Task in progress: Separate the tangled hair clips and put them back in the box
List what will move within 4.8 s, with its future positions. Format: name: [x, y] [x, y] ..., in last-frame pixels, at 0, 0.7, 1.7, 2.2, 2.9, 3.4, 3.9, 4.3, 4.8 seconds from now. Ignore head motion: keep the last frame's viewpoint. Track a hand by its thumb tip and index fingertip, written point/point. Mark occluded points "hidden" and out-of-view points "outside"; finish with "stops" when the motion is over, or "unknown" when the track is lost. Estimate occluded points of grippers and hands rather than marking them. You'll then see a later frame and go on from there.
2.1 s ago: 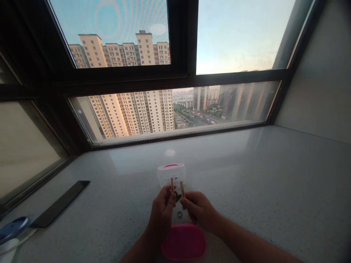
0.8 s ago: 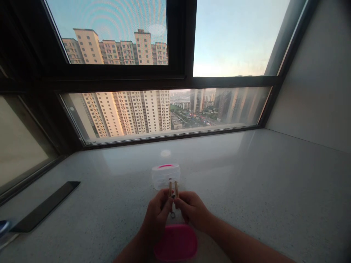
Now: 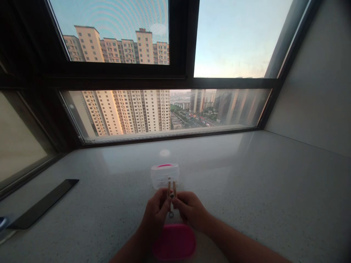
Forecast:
left hand: [172, 198]/[174, 194] [171, 195]/[172, 192] [172, 195]/[173, 193] [170, 195]/[171, 193] [169, 195]/[170, 194] [169, 195]/[171, 197] [170, 195]/[171, 203] stops
right hand: [172, 199]/[174, 209] [171, 200]/[176, 211] [173, 197]/[176, 208] [174, 195]/[178, 207] [176, 197]/[180, 211] [176, 199]/[182, 213] [176, 200]/[182, 215] [176, 200]/[181, 216] [177, 198]/[178, 214]

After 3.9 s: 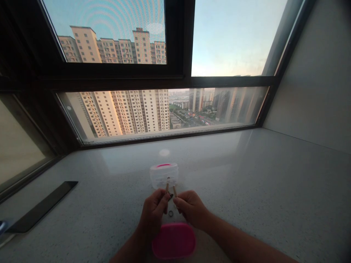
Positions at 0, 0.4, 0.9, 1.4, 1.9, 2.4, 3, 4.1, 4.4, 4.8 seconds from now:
left hand: [169, 195]/[171, 203] [168, 195]/[169, 205] [169, 194]/[169, 203] [168, 194]/[169, 198] [169, 193]/[169, 201] [168, 193]/[168, 199] [167, 193]/[168, 195] [168, 194]/[168, 200] stops
right hand: [175, 200]/[181, 214] [175, 200]/[180, 215] [176, 198]/[177, 213] [175, 197]/[174, 208] [175, 196]/[175, 208] [175, 196]/[176, 210] [173, 196]/[173, 205] [176, 196]/[177, 209] stops

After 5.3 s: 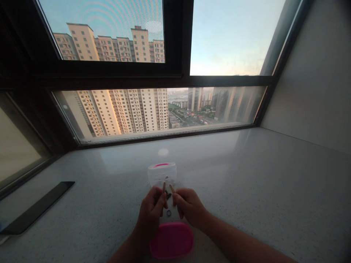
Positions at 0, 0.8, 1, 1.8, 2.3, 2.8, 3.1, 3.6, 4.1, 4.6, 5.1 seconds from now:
left hand: [166, 194]/[165, 201] [165, 192]/[165, 199] [165, 193]/[165, 199] [165, 192]/[165, 199] [164, 192]/[165, 194] [166, 192]/[166, 194] [166, 193]/[167, 194] [165, 192]/[168, 191] [167, 193]/[168, 188] stops
right hand: [173, 194]/[175, 207] [173, 195]/[174, 207] [173, 194]/[174, 206] [173, 193]/[174, 204] [172, 192]/[170, 198] [172, 193]/[173, 196] [171, 194]/[172, 195] [172, 194]/[171, 192] [172, 194]/[167, 190] [170, 196]/[166, 198] [170, 196]/[167, 200]

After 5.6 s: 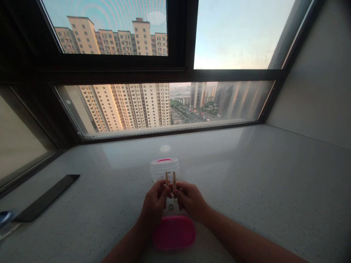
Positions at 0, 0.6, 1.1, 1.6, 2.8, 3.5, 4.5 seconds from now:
left hand: [170, 188]/[171, 183] [169, 188]/[171, 186] [169, 187]/[171, 185] [168, 187]/[170, 186] [170, 188]/[170, 194] stops

